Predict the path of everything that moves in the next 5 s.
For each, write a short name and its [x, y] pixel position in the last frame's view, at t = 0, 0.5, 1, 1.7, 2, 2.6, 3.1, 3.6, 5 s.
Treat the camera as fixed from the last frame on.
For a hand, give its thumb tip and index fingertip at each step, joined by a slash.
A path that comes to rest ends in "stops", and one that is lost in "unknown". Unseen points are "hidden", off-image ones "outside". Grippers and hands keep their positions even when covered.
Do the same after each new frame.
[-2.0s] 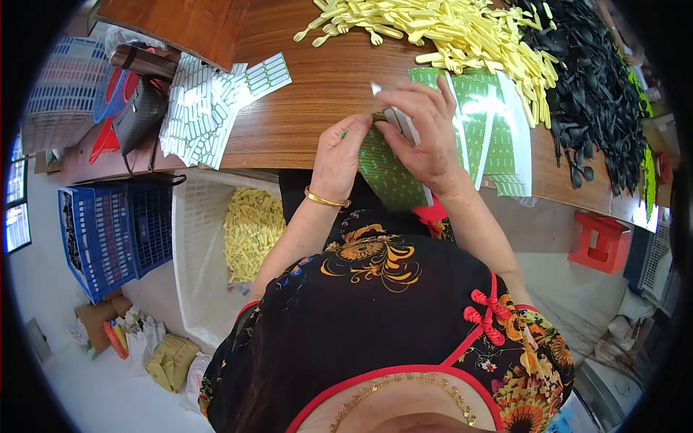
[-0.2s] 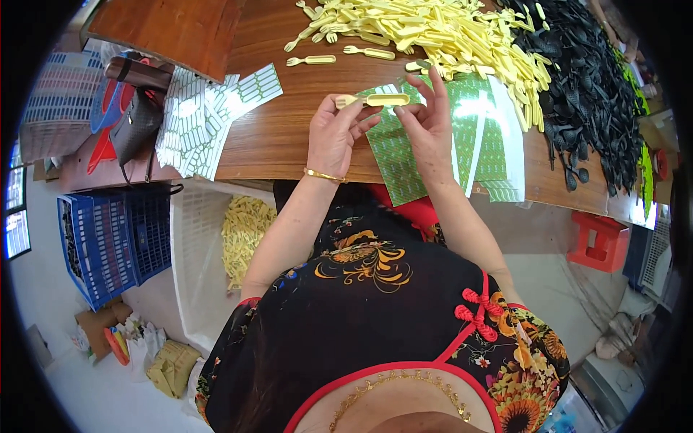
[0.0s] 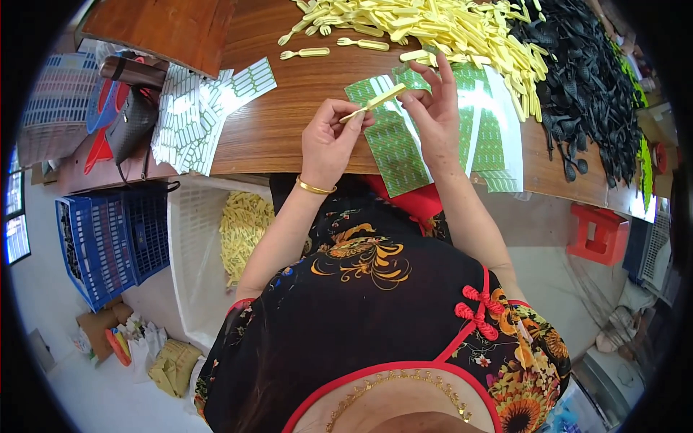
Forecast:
yellow plastic fork: [372, 104] [384, 129] [371, 119] [375, 121] [376, 121] [376, 118] [377, 120] [273, 120] [246, 115]
yellow plastic fork: [364, 43] [364, 43] [364, 43] [364, 43] [364, 43] [364, 43] [364, 43] [364, 43] [357, 119]
small green sticker: hidden [402, 82] [392, 118] [378, 118] [378, 118] [379, 117] [381, 118] hidden hidden
small green sticker: [430, 50] [431, 54] [415, 60] [396, 70] [396, 70] [396, 70] [420, 60] hidden [364, 117]
left hand: [362, 115]/[360, 113] [390, 145]/[393, 131] [376, 134]/[384, 127] [386, 140]/[389, 129] [385, 137]/[388, 131] [381, 126]/[387, 135] [381, 131]/[394, 135] [278, 130]/[267, 115] [364, 137]/[373, 125]
right hand: [404, 96]/[439, 55] [405, 109]/[440, 62] [397, 109]/[423, 65] [384, 111]/[405, 74] unknown

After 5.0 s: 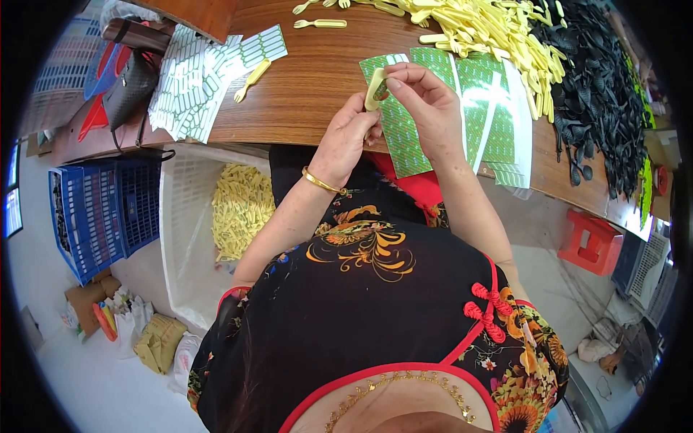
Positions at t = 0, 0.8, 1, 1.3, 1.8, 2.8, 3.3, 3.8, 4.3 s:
green sticker sheet: [401, 121] [401, 121] [401, 121] [401, 121] [401, 121] [405, 124] [411, 126] [409, 134] [406, 135]
yellow plastic fork: [374, 92] [373, 92] [372, 92] [374, 91] [307, 79] [216, 78] stops
small green sticker: [380, 91] [377, 91] [375, 91] [378, 88] [307, 74] hidden hidden hidden hidden
left hand: [377, 113]/[387, 101] [380, 104]/[388, 106] [376, 101]/[387, 105] [378, 101]/[389, 108] [310, 93]/[316, 83] [356, 91]/[369, 85] [374, 97]/[387, 94] [378, 104]/[376, 103] [376, 105]/[379, 106]
right hand: [393, 84]/[390, 79] [388, 89]/[388, 80] [386, 88]/[388, 81] [389, 88]/[391, 81] [415, 114]/[417, 94] [444, 184]/[438, 152] [393, 101]/[393, 88] [396, 105]/[396, 94] [395, 106]/[398, 99]

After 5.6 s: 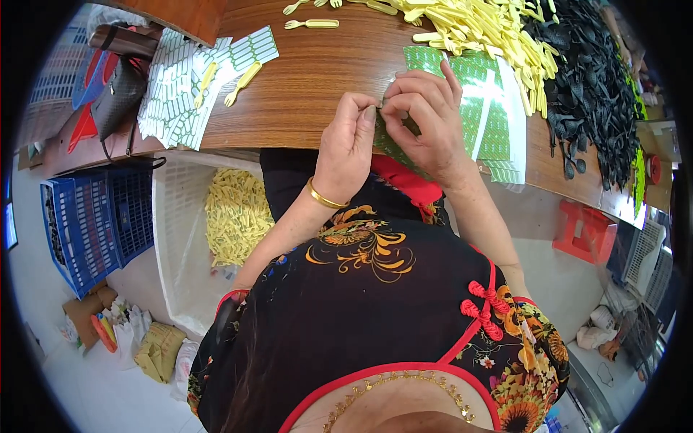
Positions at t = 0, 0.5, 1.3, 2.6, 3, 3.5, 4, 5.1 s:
green sticker sheet: [401, 139] [401, 140] [408, 155] [401, 136] [417, 156] [412, 156] [424, 153] [413, 132]
left hand: [372, 110]/[374, 107] [375, 106]/[376, 107] [382, 116]/[380, 113] [387, 102]/[392, 99] [388, 99]/[400, 95] [399, 107]/[406, 107] [395, 96]/[406, 96] [392, 96]/[401, 92]
right hand: [390, 113]/[393, 108] [394, 114]/[390, 106] [400, 119]/[402, 118] [415, 102]/[417, 68] [424, 98]/[426, 75] [426, 107]/[420, 97] [436, 104]/[435, 87] [412, 96]/[415, 57]

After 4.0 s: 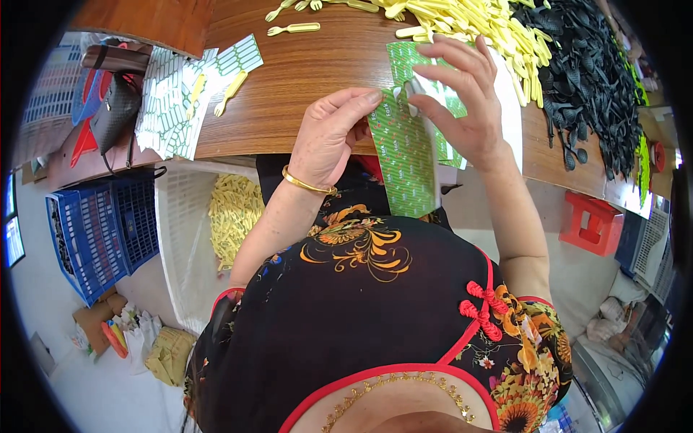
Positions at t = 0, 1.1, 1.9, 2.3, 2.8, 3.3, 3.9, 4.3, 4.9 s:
green sticker sheet: [405, 152] [391, 131] [393, 142] [385, 136] [371, 97] [379, 103] [410, 96] [403, 97] [389, 130]
small green sticker: hidden [377, 51] [362, 46] [340, 67] [339, 61] [363, 58] [399, 44] [424, 37] [329, 44]
left hand: [370, 96]/[382, 95] [366, 96]/[377, 91] [352, 94]/[361, 84] [343, 93]/[356, 85] [337, 91]/[351, 86] [347, 71]/[370, 74] [354, 62]/[367, 59] [365, 66]/[369, 72] [364, 86]/[368, 95]
right hand: [413, 100]/[408, 82] [387, 93]/[382, 54] [375, 87]/[366, 49] [368, 91]/[351, 63] [372, 96]/[356, 68] [384, 95]/[377, 67] [410, 124]/[423, 108] [389, 105]/[426, 32] [373, 116]/[345, 69]

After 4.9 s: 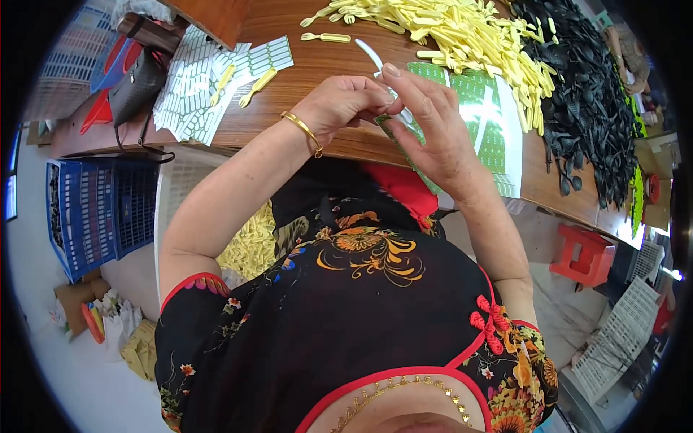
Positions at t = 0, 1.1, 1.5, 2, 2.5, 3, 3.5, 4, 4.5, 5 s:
green sticker sheet: [409, 135] [414, 122] [409, 122] [399, 124] stops
yellow plastic fork: [327, 37] [327, 37] [327, 37] [327, 37] [344, 39] [366, 86] [365, 88] [375, 98] [379, 110] [387, 114]
small green sticker: hidden hidden hidden [411, 112] [411, 98] [392, 95] [394, 110] [401, 105] [402, 92] [421, 86]
small green sticker: hidden hidden hidden [426, 88] [425, 71] [402, 63] [415, 70] [415, 69] [427, 66] [446, 64]
small green sticker: [369, 53] [395, 51] [391, 73] [459, 60] [461, 49] [440, 34] [455, 53] [443, 47] [458, 55] [477, 57]
left hand: [389, 96]/[391, 105] [385, 93]/[383, 103] [380, 89]/[380, 94] [340, 66]/[336, 57] [338, 45]/[335, 42] [370, 76]/[373, 77] [352, 76]/[372, 78] [377, 104]/[384, 93] [374, 106]/[382, 100] [379, 116]/[385, 110]
right hand: [395, 122]/[383, 75] [404, 121]/[403, 69] [403, 127]/[409, 86] [423, 111]/[464, 73] [423, 95]/[464, 60] [404, 90]/[441, 47] [409, 104]/[452, 63] [413, 99]/[449, 59] [424, 92]/[458, 66] [438, 89]/[473, 68]

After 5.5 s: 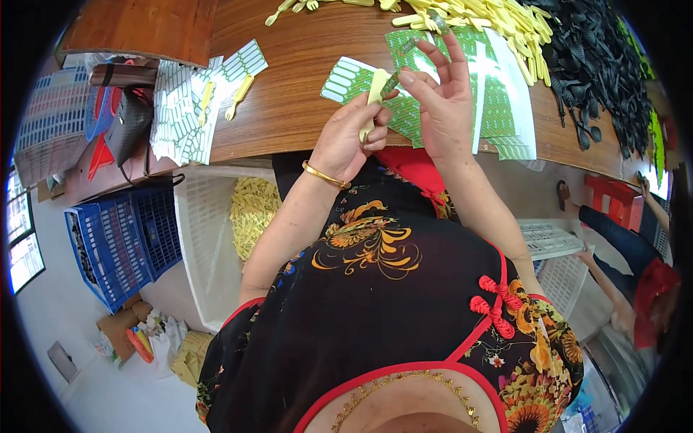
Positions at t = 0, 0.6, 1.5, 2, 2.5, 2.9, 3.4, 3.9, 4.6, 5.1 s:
yellow plastic fork: [372, 103] [368, 105] [371, 105] [370, 105] [372, 108] [372, 104] [373, 98] [374, 104] [227, 82] [227, 82]
yellow plastic fork: [278, 13] [278, 13] [278, 13] [278, 13] [278, 13] [278, 13] [278, 13] [278, 13] [282, 8] [310, 45]
small green sticker: [390, 83] [374, 99] [374, 98] [373, 97] [376, 95] [375, 92] [377, 92] [378, 100] hidden hidden
small green sticker: [406, 48] [388, 56] [389, 54] [387, 52] [390, 51] [389, 49] [393, 45] [404, 34] [400, 93] [390, 75]
small green sticker: [437, 21] [415, 24] [415, 21] [415, 20] [420, 20] [418, 18] [425, 19] [434, 9] [414, 43] [415, 29]
left hand: [375, 96]/[398, 96] [350, 85]/[384, 96] [352, 85]/[385, 98] [354, 88]/[383, 97] [359, 91]/[385, 99] [369, 93]/[386, 100] [379, 98]/[396, 100] [375, 104]/[389, 118] [288, 15]/[274, 8] [304, 43]/[306, 46]
right hand: [406, 77]/[443, 33] [389, 91]/[426, 38] [388, 88]/[422, 34] [384, 89]/[421, 32] [387, 87]/[425, 29] [386, 85]/[424, 29] [387, 86]/[429, 26] [395, 72]/[441, 22] [408, 93]/[428, 53] [399, 83]/[422, 39]

